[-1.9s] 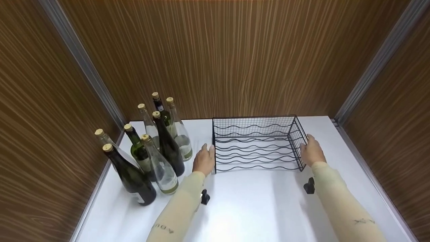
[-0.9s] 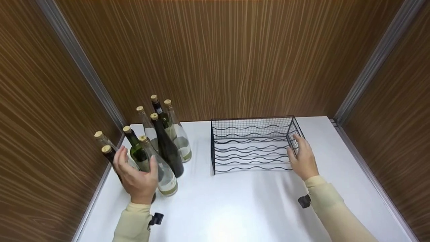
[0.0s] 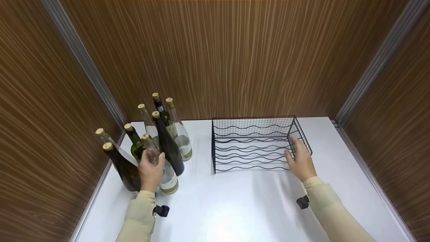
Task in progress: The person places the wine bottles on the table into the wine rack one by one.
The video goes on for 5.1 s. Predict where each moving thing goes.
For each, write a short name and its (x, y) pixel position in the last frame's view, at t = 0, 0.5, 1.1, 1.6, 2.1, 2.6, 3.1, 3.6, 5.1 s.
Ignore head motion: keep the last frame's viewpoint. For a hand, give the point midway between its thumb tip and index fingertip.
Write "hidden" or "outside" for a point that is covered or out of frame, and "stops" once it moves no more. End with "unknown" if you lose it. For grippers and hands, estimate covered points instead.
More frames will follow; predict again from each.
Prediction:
clear glass wine bottle: (163, 168) (169, 171) (182, 175) (196, 180) (209, 183) (213, 183) (212, 183) (223, 181) (228, 185)
left hand: (163, 150) (173, 154) (192, 164) (207, 174) (219, 181) (222, 185) (221, 189) (217, 191) (219, 182)
right hand: (291, 142) (284, 144) (278, 147) (274, 148) (272, 149) (271, 151) (270, 151) (275, 151) (243, 174)

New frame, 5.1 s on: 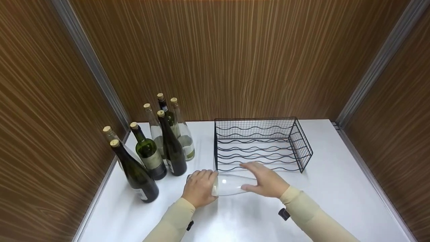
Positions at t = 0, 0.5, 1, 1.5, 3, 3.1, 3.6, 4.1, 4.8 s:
clear glass wine bottle: (230, 184) (235, 188) (240, 191) (252, 186) (265, 170) (266, 169) (275, 158) (284, 151) (286, 150)
left hand: (221, 181) (227, 183) (234, 186) (237, 159) (236, 149) stops
right hand: (244, 173) (244, 189) (251, 192) (267, 190) (281, 177) (281, 176) (287, 169) (295, 165) (297, 162)

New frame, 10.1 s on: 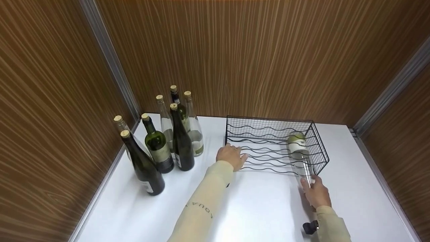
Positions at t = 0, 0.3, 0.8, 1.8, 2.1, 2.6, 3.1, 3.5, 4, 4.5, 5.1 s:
tall dark green wine bottle with white label: (144, 168) (144, 168) (144, 168) (144, 168) (144, 168) (144, 168) (144, 167) (145, 168) (149, 172) (165, 176) (182, 178)
left hand: (247, 149) (247, 149) (247, 149) (211, 164) (182, 184) (153, 184) (155, 172) (156, 174) (160, 177) (175, 181) (191, 184)
right hand: (311, 175) (311, 175) (311, 175) (331, 169) (332, 170) (332, 171) (331, 171) (333, 172) (332, 171) (333, 170) (318, 168)

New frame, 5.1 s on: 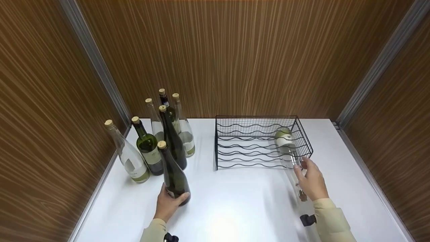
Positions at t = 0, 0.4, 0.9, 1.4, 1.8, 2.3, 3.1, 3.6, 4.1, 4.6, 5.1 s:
tall dark green wine bottle with white label: (175, 177) (175, 177) (178, 176) (184, 173) (191, 170) (192, 167) (201, 165) (218, 176) (225, 187) (228, 191) (229, 192)
left hand: (184, 184) (186, 185) (189, 184) (193, 181) (198, 181) (197, 180) (198, 178) (201, 180) (204, 181) (209, 181) (211, 181)
right hand: (303, 159) (291, 162) (289, 161) (287, 161) (287, 162) (287, 161) (288, 159) (287, 157) (283, 156) (250, 179) (242, 192)

